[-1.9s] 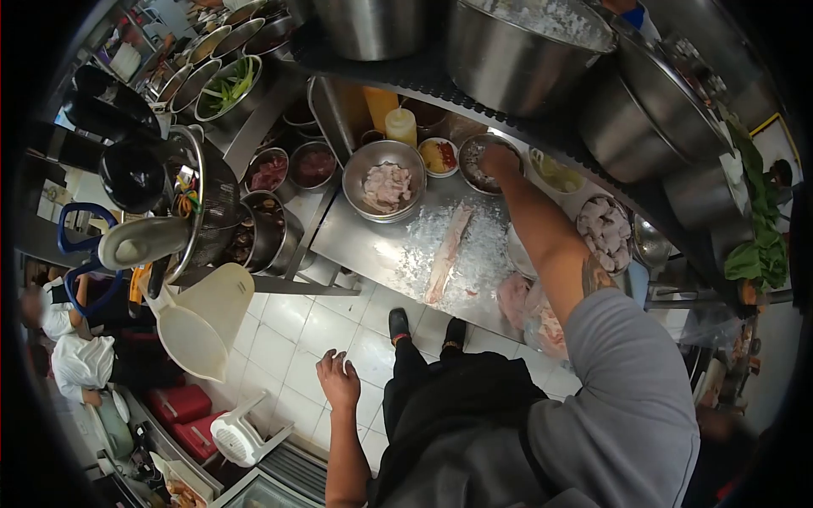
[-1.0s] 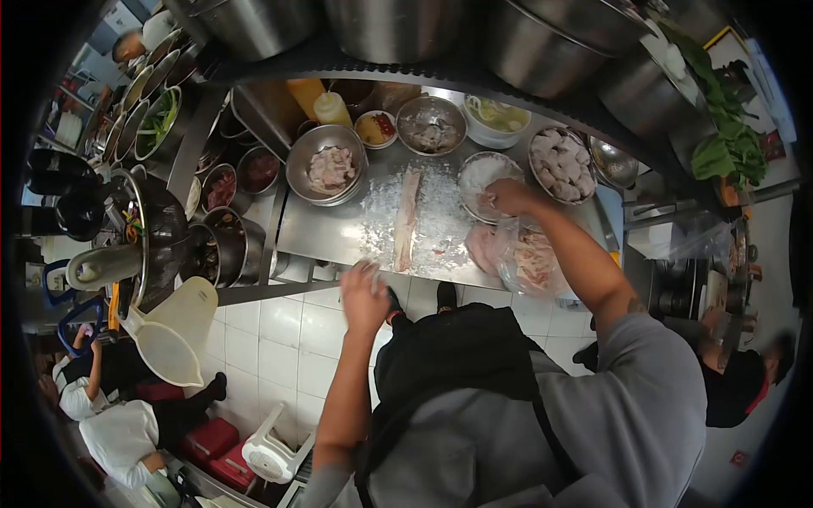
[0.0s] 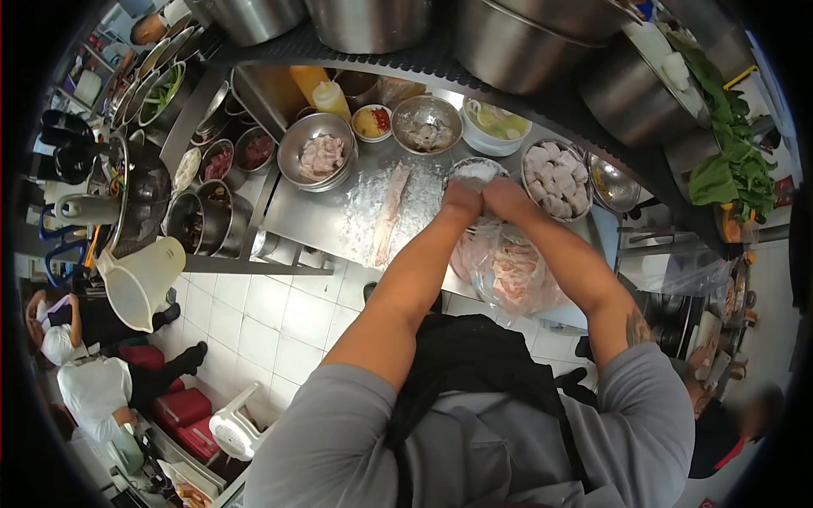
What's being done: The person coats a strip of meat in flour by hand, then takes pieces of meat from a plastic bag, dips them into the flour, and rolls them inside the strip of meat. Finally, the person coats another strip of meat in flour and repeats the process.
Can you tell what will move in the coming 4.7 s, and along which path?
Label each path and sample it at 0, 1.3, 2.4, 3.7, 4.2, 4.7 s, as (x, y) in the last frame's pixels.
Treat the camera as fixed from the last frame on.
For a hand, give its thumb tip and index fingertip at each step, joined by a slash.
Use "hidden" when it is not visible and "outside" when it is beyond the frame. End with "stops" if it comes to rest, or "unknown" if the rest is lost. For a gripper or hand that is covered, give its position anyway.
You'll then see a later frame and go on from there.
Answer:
strip of raw meat: (389, 213) (399, 185) (386, 213) stops
small piece of meat filling: hidden (476, 204) (476, 204) (474, 183) (384, 245) (377, 251)
left hand: (474, 204)/(476, 199) (389, 253)/(379, 227) (365, 275)/(356, 258) (337, 265)/(337, 248) (371, 247)/(376, 241) (369, 254)/(374, 245)
right hand: (493, 201)/(492, 200) (392, 212)/(392, 190) (391, 238)/(391, 234) (470, 190)/(474, 178) (393, 251)/(392, 244) (381, 271)/(382, 268)

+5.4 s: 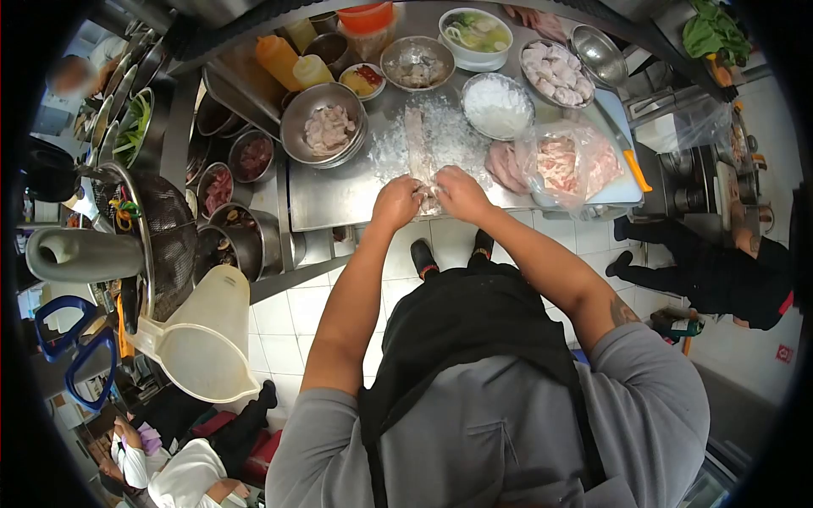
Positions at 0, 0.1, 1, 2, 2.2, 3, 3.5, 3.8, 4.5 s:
left hand: (423, 198)/(419, 190) (422, 193)/(416, 187) (416, 182)/(415, 176) (421, 218)/(419, 203) (418, 188)/(409, 165) (420, 207)/(422, 196) (415, 205)/(418, 198) (420, 205)/(420, 195) (421, 198)/(421, 181)
right hand: (439, 192)/(439, 185) (440, 209)/(440, 206) (440, 189)/(435, 176) (443, 204)/(437, 190) (437, 182)/(427, 169) (445, 204)/(442, 199) (438, 214)/(438, 210) (437, 199)/(436, 192) (437, 189)/(436, 181)

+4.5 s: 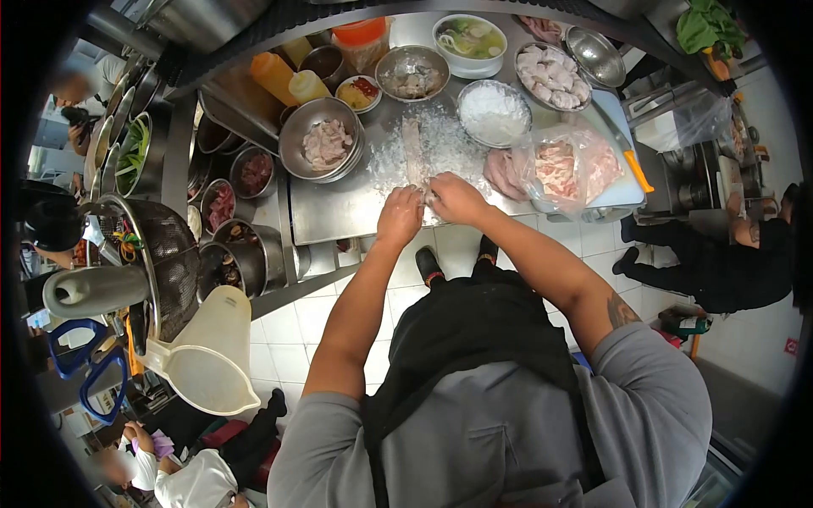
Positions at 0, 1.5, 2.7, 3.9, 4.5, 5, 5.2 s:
strip of raw meat: (414, 159) (413, 151) (419, 162) (425, 174) (424, 154) (430, 149) (438, 144)
left hand: (420, 209)/(419, 192) (417, 192)/(414, 172) (417, 193)/(416, 173) (419, 187)/(418, 166) (425, 163)/(418, 144) (419, 143)/(429, 137) (425, 143)/(432, 139)
right hand: (435, 200)/(434, 192) (430, 189)/(429, 178) (434, 186)/(430, 174) (434, 179)/(431, 163) (434, 147)/(430, 143) (440, 145)/(434, 137) (447, 138)/(439, 133)

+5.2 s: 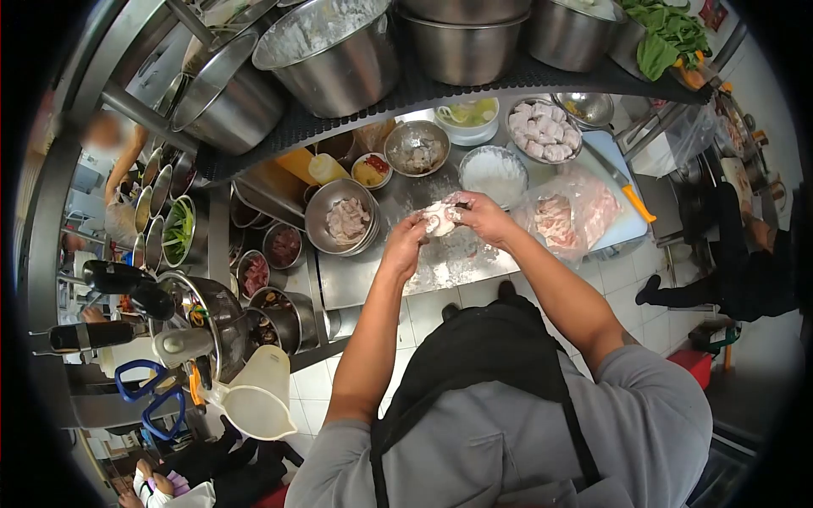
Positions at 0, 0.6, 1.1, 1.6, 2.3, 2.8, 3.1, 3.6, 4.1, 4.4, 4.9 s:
strip of raw meat: (440, 218) (465, 218) (487, 209) (479, 176) (479, 184) (479, 186) (477, 177) (502, 166) stops
left hand: (428, 219)/(435, 213) (455, 217)/(454, 208) (468, 204)/(463, 200) (446, 269)/(439, 263) (441, 290)/(433, 282) (440, 289)/(435, 278) (457, 244)/(448, 236) (486, 166)/(496, 159) (486, 166)/(494, 158) (484, 163)/(492, 155) (490, 163)/(491, 150)
right hand: (446, 214)/(440, 209) (479, 226)/(467, 211) (498, 215)/(494, 200) (490, 181)/(485, 172) (494, 190)/(477, 176) (496, 192)/(476, 178) (489, 187)/(477, 171) (516, 174)/(497, 143) stops

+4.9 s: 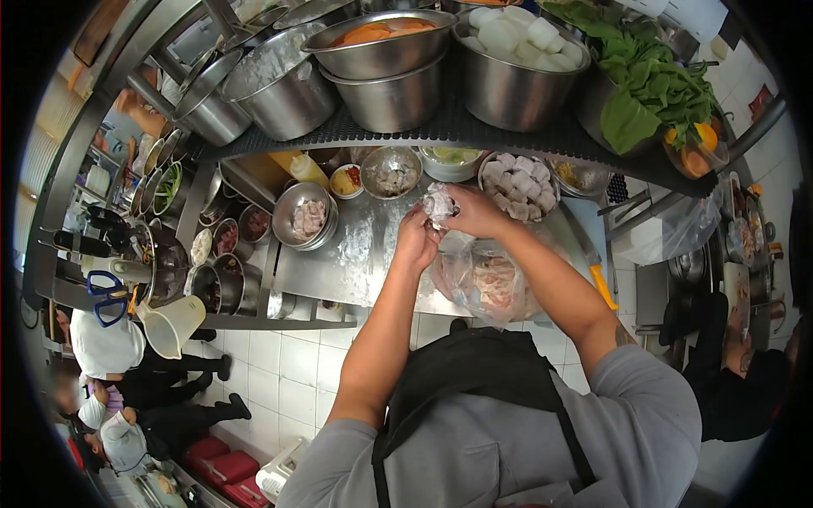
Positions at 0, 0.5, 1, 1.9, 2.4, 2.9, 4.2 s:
strip of raw meat: (438, 206) (435, 206) (437, 208) (451, 212) (452, 230) (505, 177) hidden
left hand: (429, 206)/(437, 193) (432, 211)/(434, 198) (431, 209)/(432, 193) (437, 215)/(441, 202) (447, 230)/(438, 214) (394, 267)/(396, 256) (400, 255)/(393, 239)
right hand: (446, 222)/(440, 192) (446, 224)/(442, 197) (452, 220)/(444, 190) (459, 223)/(454, 203) (468, 244)/(458, 220) (512, 186)/(514, 167) (508, 165)/(516, 148)

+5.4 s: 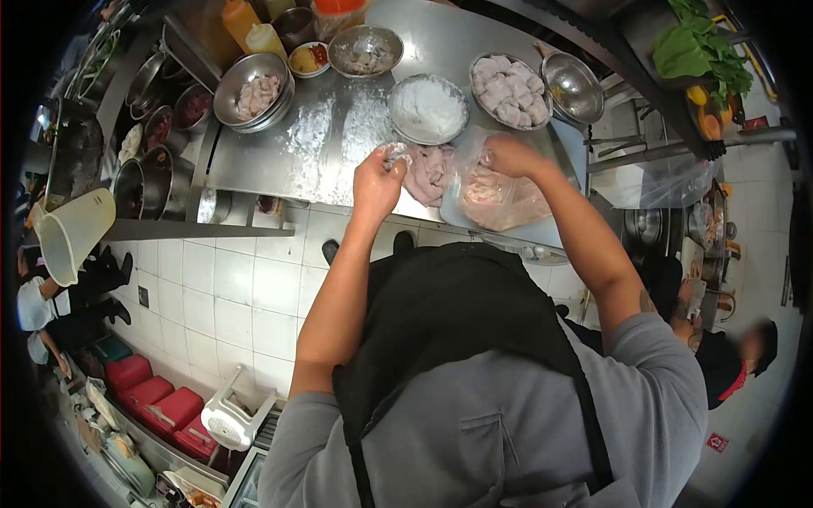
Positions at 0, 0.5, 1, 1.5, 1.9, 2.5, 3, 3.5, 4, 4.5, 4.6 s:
clear plastic bag of meat: (500, 188) (503, 188) (515, 196) (519, 194) (507, 196) (488, 193) (488, 193) (501, 191) (498, 188) (501, 191) (511, 189)
strip of raw meat: hidden hidden (497, 147) (513, 138) (524, 136) (481, 73) (352, 62) (335, 131) (344, 117) (338, 122) (349, 114)
left hand: (401, 160)/(394, 150) (412, 158)/(407, 148) (482, 187)/(492, 175) (484, 177)/(486, 159) (480, 193)/(478, 175) (398, 147)/(402, 132) (351, 92)/(348, 84) (333, 108)/(337, 104) (340, 105)/(335, 106) (337, 102)/(330, 102) (347, 99)/(340, 98)
right hand: (494, 157)/(490, 151) (498, 154)/(490, 144) (505, 148)/(495, 138) (523, 136)/(517, 119) (554, 109)/(552, 86) (506, 61)/(502, 43) (380, 46)/(369, 32) (425, 164)/(422, 156) (433, 164)/(428, 156) (468, 161)/(464, 148) (406, 143)/(404, 134)

